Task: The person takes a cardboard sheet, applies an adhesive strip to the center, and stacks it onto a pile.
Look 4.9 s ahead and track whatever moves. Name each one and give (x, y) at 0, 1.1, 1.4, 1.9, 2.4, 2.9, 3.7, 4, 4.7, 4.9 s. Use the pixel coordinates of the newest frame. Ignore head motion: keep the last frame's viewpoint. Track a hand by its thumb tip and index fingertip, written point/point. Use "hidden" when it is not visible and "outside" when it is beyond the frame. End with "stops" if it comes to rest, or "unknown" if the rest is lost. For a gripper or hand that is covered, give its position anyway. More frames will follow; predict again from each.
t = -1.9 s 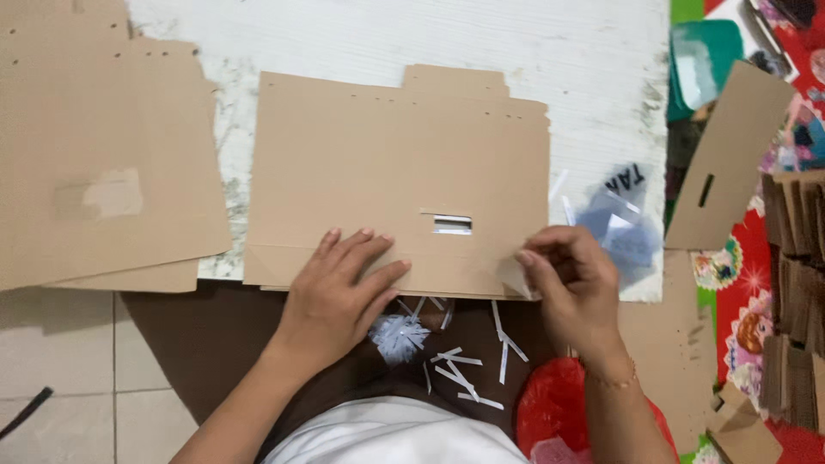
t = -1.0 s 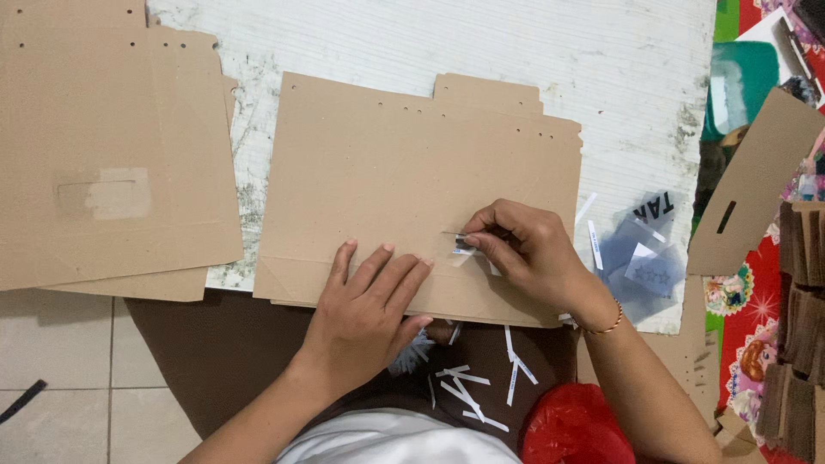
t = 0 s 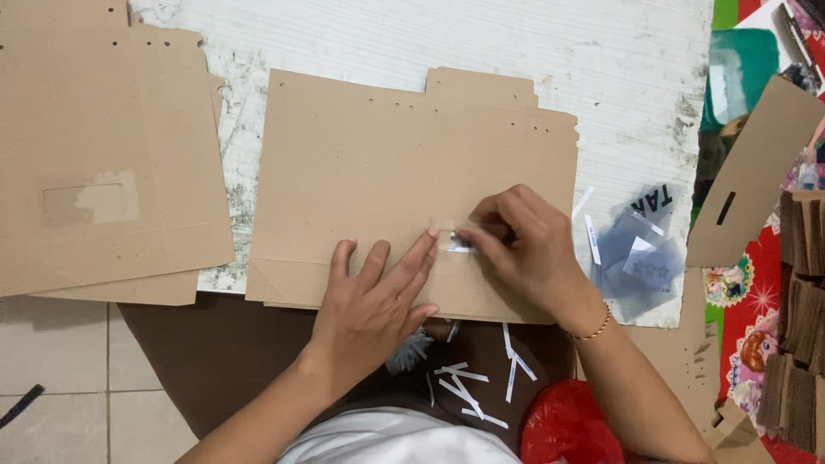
brown cardboard sheet: (412, 193) (422, 198) (427, 191) (271, 176) (164, 165) stops
clear plastic film piece: (459, 238) (470, 243) (477, 244) (310, 220) (146, 197) stops
clear plastic film piece: hidden hidden hidden hidden hidden hidden hidden hidden (647, 291) (668, 298)
left hand: (438, 304)/(434, 245) (305, 221)/(265, 180) (290, 234)/(264, 196) unknown
right hand: (462, 230)/(479, 226) (550, 283)/(567, 236) (556, 290)/(573, 234) (509, 263)/(509, 250) (512, 253)/(512, 255) (486, 367)/(488, 363) (500, 251)/(506, 249) (479, 423)/(469, 413) (648, 315)/(656, 311) (668, 329)/(675, 325)

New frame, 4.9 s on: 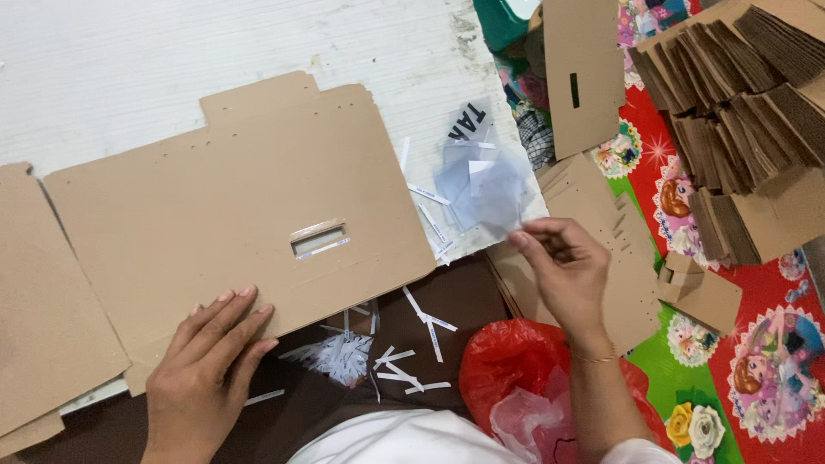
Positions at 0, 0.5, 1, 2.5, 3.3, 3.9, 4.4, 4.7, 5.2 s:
brown cardboard sheet: (245, 229) (245, 229) (245, 229) (245, 229) (245, 229) (226, 233) (213, 232) (196, 220) outside
clear plastic film piece: (503, 206) (455, 256) (320, 252) hidden (306, 246) (297, 250) (299, 249) (296, 248) (144, 263)
left hand: (269, 336)/(267, 308) (281, 339)/(272, 319) (287, 321)/(286, 303) (289, 318)/(280, 306) (143, 338)/(73, 309) (92, 359)/(65, 314) (75, 349)/(22, 308) outside/(8, 318) outside
right hand: (514, 234)/(517, 227) (470, 240)/(472, 224) (343, 228)/(326, 229) (301, 321)/(281, 246) (355, 304)/(328, 255) (355, 306)/(320, 265) (362, 301)/(327, 265) (370, 266)/(340, 260) (354, 281)/(340, 274)

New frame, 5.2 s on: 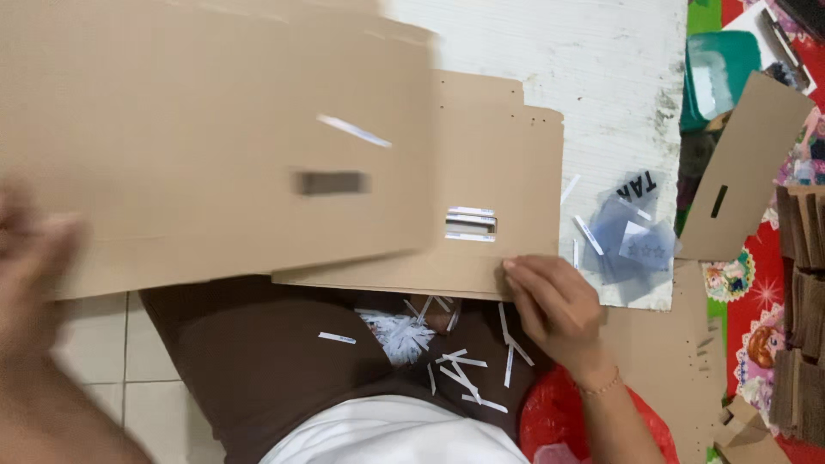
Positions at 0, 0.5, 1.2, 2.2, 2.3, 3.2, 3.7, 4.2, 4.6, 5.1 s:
brown cardboard sheet: (193, 142) (174, 158) stops
clear plastic film piece: (331, 183) (162, 201) stops
clear plastic film piece: hidden hidden hidden hidden hidden (632, 278) (495, 358) (477, 332) (485, 318) (476, 242)
white tape backing strip: (469, 237) (463, 237) (427, 392) hidden hidden hidden hidden hidden hidden hidden
white tape backing strip: (470, 211) (470, 211) (470, 211) (505, 319) (565, 296) hidden hidden hidden hidden hidden
left hand: (170, 229)/(167, 212) (103, 223)/(73, 180) (400, 281)/(405, 249) (400, 292)/(397, 245) (399, 287)/(397, 244) (416, 294)/(414, 253) (485, 348)/(474, 349) (453, 321)/(447, 323) (458, 314)/(450, 315) (430, 275)/(429, 251)
right hand: (506, 281)/(501, 269) (501, 242)/(491, 236) (461, 323)/(449, 321) (501, 342)/(497, 330) (555, 300)/(556, 298) (625, 281)/(643, 280) (512, 346)/(516, 344) (630, 262)/(684, 243) (519, 306)/(517, 316) (498, 230)/(503, 223)

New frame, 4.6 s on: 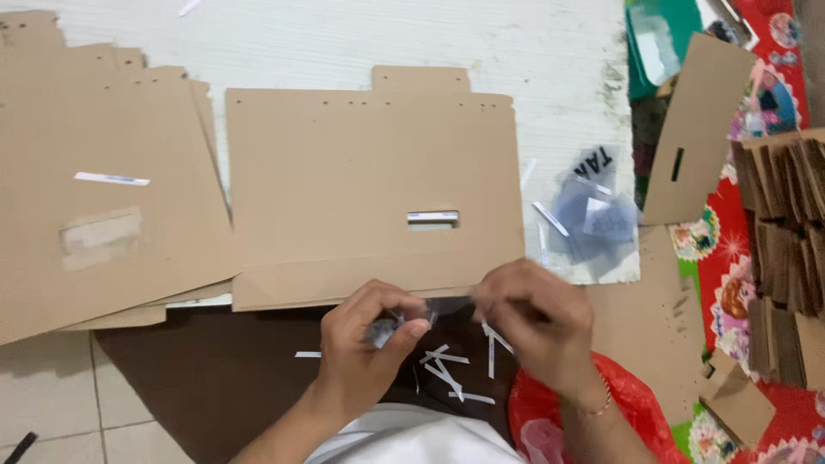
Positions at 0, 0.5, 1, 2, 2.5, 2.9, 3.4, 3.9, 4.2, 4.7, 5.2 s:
brown cardboard sheet: (376, 189) (376, 189) (376, 189) (376, 189) (376, 189) (376, 189) (369, 184) (370, 180) (372, 186) (369, 202) (369, 207)
clear plastic film piece: (449, 313) (436, 236) (435, 225) (426, 223) (429, 221) (429, 221) (425, 222) (425, 220) (427, 220) (436, 248) (433, 253)
left hand: (420, 313)/(414, 315) (392, 276)/(387, 252) (393, 275)/(396, 242) (387, 279)/(398, 240) (268, 237)/(210, 197) (271, 239)/(224, 203) (267, 244)/(215, 195) (240, 238)/(204, 192) (246, 248)/(169, 195) (262, 270)/(202, 205) (264, 271)/(209, 216)
right hand: (480, 297)/(479, 307) (455, 221)/(459, 214) (448, 210)/(448, 206) (425, 269)/(424, 203) (465, 260)/(471, 210) (466, 258)/(472, 208) (441, 290)/(444, 228) (459, 267)/(442, 252) (453, 278)/(443, 273) (392, 323)/(388, 277) (393, 320)/(383, 275)

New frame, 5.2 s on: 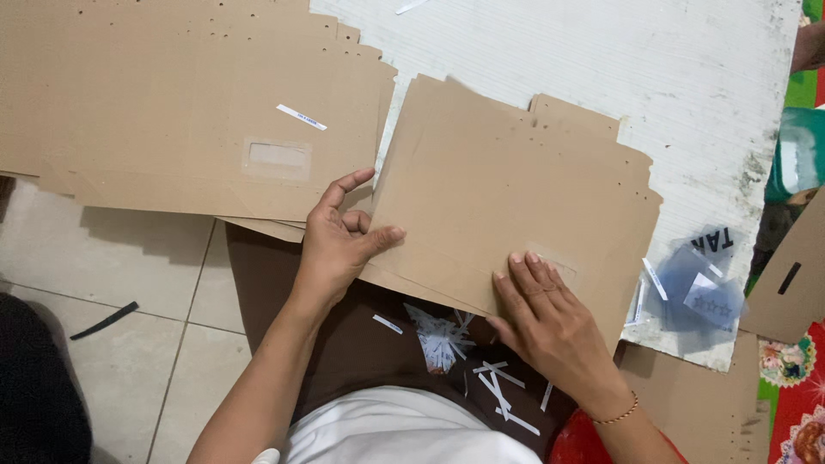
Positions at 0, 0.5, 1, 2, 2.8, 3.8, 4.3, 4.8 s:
brown cardboard sheet: (509, 209) (514, 212) (515, 214) (243, 120) (290, 134) stops
clear plastic film piece: (552, 267) (552, 267) (553, 264) (269, 166) stops
left hand: (405, 232)/(373, 174) (384, 210)/(375, 180) (406, 211)/(387, 172) (191, 145)/(187, 115) (482, 320)/(496, 291) stops
right hand: (487, 316)/(497, 272) (489, 315)/(495, 276) (502, 312)/(497, 279) (569, 305)/(570, 290) (566, 296)/(565, 291) (563, 291)/(563, 289) (565, 282)/(567, 278) (561, 271)/(567, 269)

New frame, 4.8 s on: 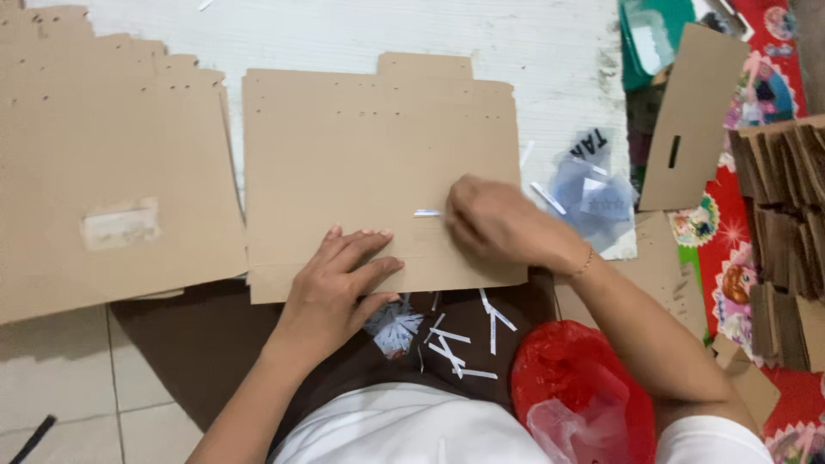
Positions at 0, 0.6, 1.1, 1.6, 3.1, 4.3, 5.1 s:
brown cardboard sheet: (384, 191) (384, 191) (384, 191) (384, 191) (384, 191) (384, 191) (453, 142)
clear plastic film piece: hidden hidden (608, 227) (606, 232) (442, 224) hidden (397, 119)
left hand: (396, 299)/(399, 268) (400, 293)/(403, 263) (403, 296)/(407, 263) (402, 296)/(407, 263) (400, 250)/(402, 234) (397, 262)/(402, 232) (298, 222)/(311, 208)
right hand: (455, 225)/(461, 220) (587, 236)/(596, 229) (602, 227)/(609, 221) (613, 228)/(617, 218) (464, 213)/(463, 210) (419, 277)/(421, 215) (564, 263)/(565, 295)

